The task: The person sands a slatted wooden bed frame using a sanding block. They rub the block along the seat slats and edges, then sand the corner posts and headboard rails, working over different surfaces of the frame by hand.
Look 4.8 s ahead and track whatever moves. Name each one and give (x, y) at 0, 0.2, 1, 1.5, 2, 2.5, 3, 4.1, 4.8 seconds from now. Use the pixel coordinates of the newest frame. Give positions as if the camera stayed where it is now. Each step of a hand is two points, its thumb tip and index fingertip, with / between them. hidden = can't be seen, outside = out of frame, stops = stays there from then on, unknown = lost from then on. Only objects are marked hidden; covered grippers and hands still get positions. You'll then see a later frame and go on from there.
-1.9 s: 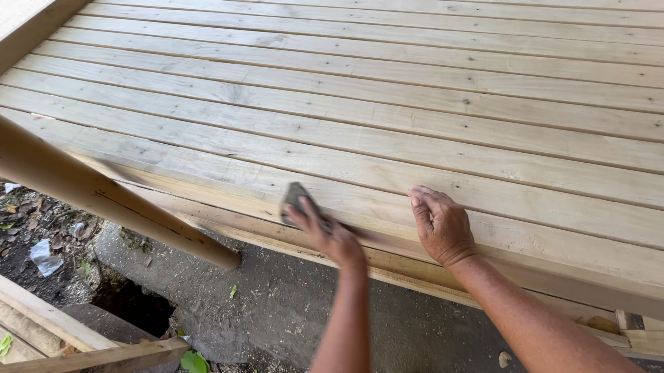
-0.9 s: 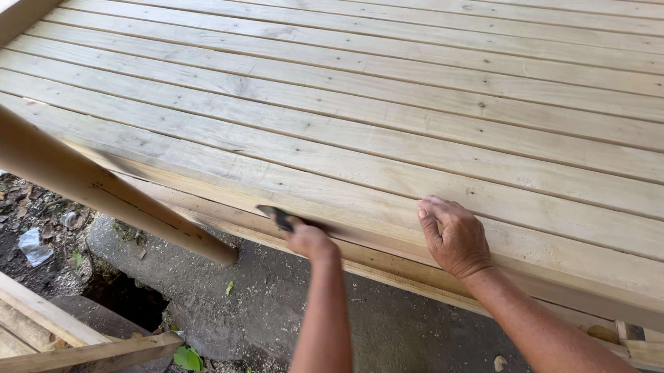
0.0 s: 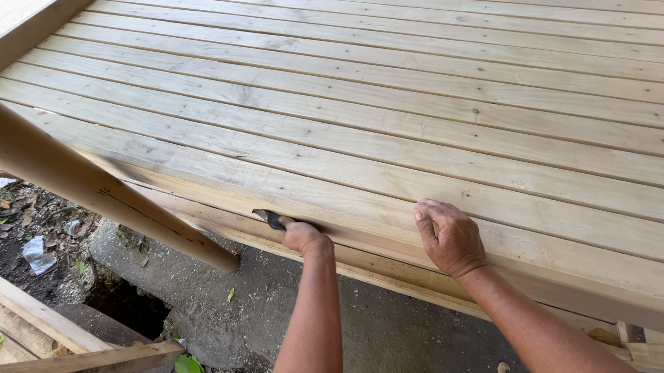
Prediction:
dark gray sandpaper sheet: (272, 219) (358, 241) (333, 233) (340, 236) (348, 218) (340, 219) (345, 243) (311, 236) (446, 266)
left hand: (290, 221)/(303, 217) (356, 237)/(339, 232) (353, 235)/(348, 229) (360, 236)/(345, 226) (382, 230)/(344, 214) (368, 230)/(339, 223) (362, 241)/(371, 232) (325, 236)/(332, 229) (457, 268)/(428, 258)
right hand: (418, 211)/(419, 208) (419, 208)/(418, 205) (486, 223)/(481, 222) (461, 236)/(449, 227) (494, 226)/(475, 212) (491, 231)/(472, 222) (495, 239)/(483, 226) (494, 245)/(482, 230) (545, 253)/(528, 240)

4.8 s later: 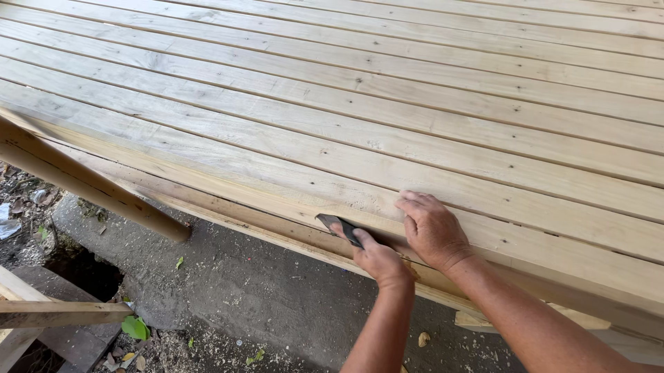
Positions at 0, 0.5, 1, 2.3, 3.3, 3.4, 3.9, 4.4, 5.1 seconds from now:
dark gray sandpaper sheet: (341, 229) (336, 225) (341, 229) (279, 213) (294, 217) (339, 227) (366, 232) (376, 224) (300, 200)
left hand: (347, 230)/(329, 223) (340, 220)/(316, 215) (342, 225)/(323, 220) (291, 213)/(294, 207) (309, 218)/(327, 213) (346, 228)/(353, 222) (375, 230)/(347, 222) (388, 224)/(378, 197) (326, 203)/(332, 179)
right hand: (413, 214)/(403, 203) (422, 220)/(416, 206) (420, 218)/(415, 203) (420, 220)/(415, 205) (420, 216)/(414, 204) (420, 214)/(412, 204) (474, 212)/(461, 208) (455, 224)/(445, 216) (419, 210)/(412, 204)

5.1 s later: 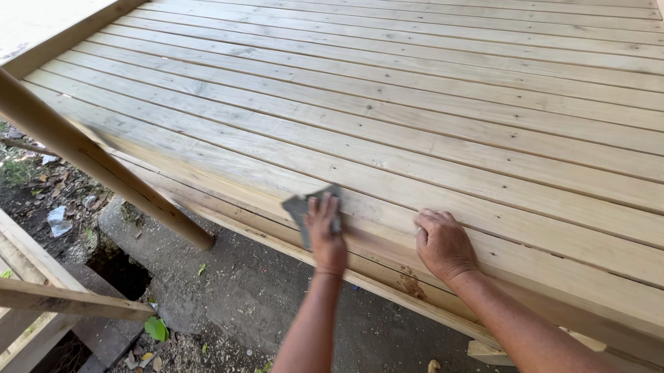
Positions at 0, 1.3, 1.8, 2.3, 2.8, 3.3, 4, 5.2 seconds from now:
dark gray sandpaper sheet: (312, 211) (333, 208) (286, 194) (211, 172) (214, 172) (225, 152) (312, 183) (390, 156)
left hand: (335, 215)/(342, 194) (353, 219)/(360, 208) (311, 201)/(319, 187) (239, 173)/(247, 172) (240, 173)/(247, 176) (251, 152)/(255, 146) (318, 198)/(334, 193) (372, 131)/(391, 142)
right hand: (422, 227)/(417, 221) (421, 218)/(414, 205) (401, 207)/(398, 192) (356, 194)/(357, 181) (360, 191)/(361, 174) (360, 192)/(360, 174) (396, 198)/(398, 180) (403, 169)/(411, 170)

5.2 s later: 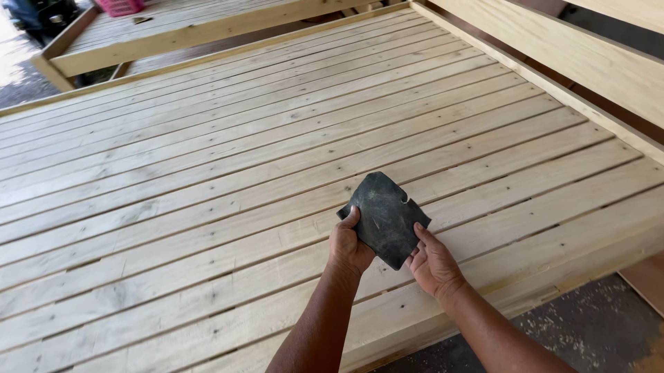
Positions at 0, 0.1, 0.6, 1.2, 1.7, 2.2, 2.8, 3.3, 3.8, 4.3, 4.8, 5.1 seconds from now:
dark gray sandpaper sheet: (385, 219) (396, 221) (478, 257) (495, 319) (469, 347) (500, 324) (543, 305) (578, 275) (612, 256) (620, 256) (642, 265) (622, 273)
left hand: (354, 207)/(373, 205) (364, 206)/(381, 205) (454, 231)/(465, 234) (538, 280)/(548, 268) (560, 305)/(582, 284) (552, 274)/(567, 256) (535, 265)/(568, 255) (550, 248)/(564, 236) (563, 248)/(571, 240) (581, 246)/(587, 239) (582, 250)/(598, 236) (592, 249)/(611, 250)
right hand: (415, 223)/(405, 218) (421, 226)/(406, 219) (501, 267)/(494, 256) (490, 310)/(506, 306) (470, 331)/(448, 319) (485, 324)/(461, 313) (526, 298)/(512, 300) (557, 278)/(567, 275) (584, 258)/(611, 262) (595, 259)/(628, 255) (621, 263)/(609, 266) (604, 267)/(621, 265)

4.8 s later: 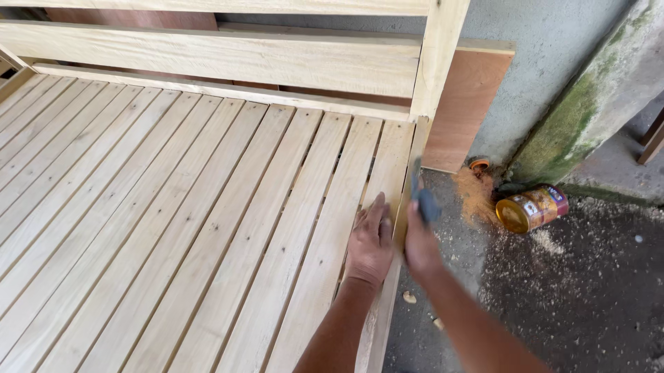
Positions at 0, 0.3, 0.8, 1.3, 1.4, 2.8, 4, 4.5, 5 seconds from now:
dark gray sandpaper sheet: (422, 196) (417, 210) (409, 208) (407, 230) (420, 165) (418, 157) (425, 208) (428, 198) (420, 240)
left hand: (384, 220)/(384, 197) (389, 208)/(399, 197) (392, 206)/(396, 193) (392, 200)/(401, 189) (394, 200)/(400, 190) (394, 201)/(399, 189) stops
right hand: (412, 211)/(408, 208) (406, 219)/(412, 201) (401, 220)/(415, 193) (399, 236)/(409, 209) (409, 189)/(417, 174) (399, 184)/(419, 160) (420, 185)/(403, 189) (423, 180)/(405, 183) (415, 227)/(395, 232)

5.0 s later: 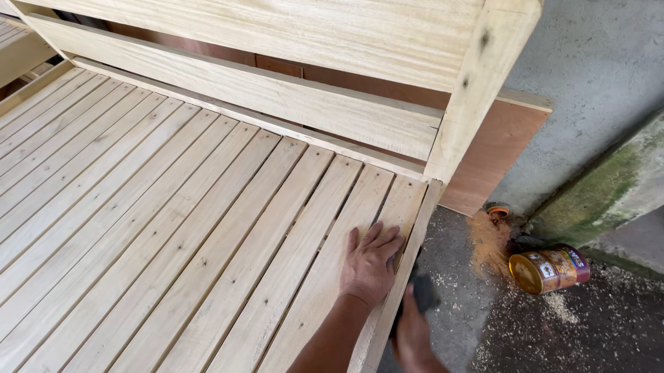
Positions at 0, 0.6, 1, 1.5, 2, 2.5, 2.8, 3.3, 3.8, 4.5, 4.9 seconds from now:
dark gray sandpaper sheet: (419, 293) (421, 282) (404, 320) (391, 341) (388, 346) (387, 352) (388, 354) (389, 348) (388, 355) (412, 300) (409, 306)
left hand: (391, 254)/(402, 240) (388, 252)/(400, 238) (388, 256)/(399, 246) (380, 259)/(396, 248) (376, 260)/(393, 249) (376, 260)/(394, 248) (376, 260)/(394, 248) (377, 261)/(393, 249) (376, 261)/(393, 250) (381, 264)/(396, 250) (384, 255)/(400, 242)
right hand: (415, 279)/(395, 278) (408, 291)/(387, 291) (393, 322)/(373, 319) (378, 353)/(360, 351) (377, 357)/(365, 351) (377, 359)/(366, 351) (374, 364)/(362, 357) (375, 362)/(367, 355) (381, 352)/(368, 349) (406, 296)/(391, 291) (408, 291)/(402, 280)

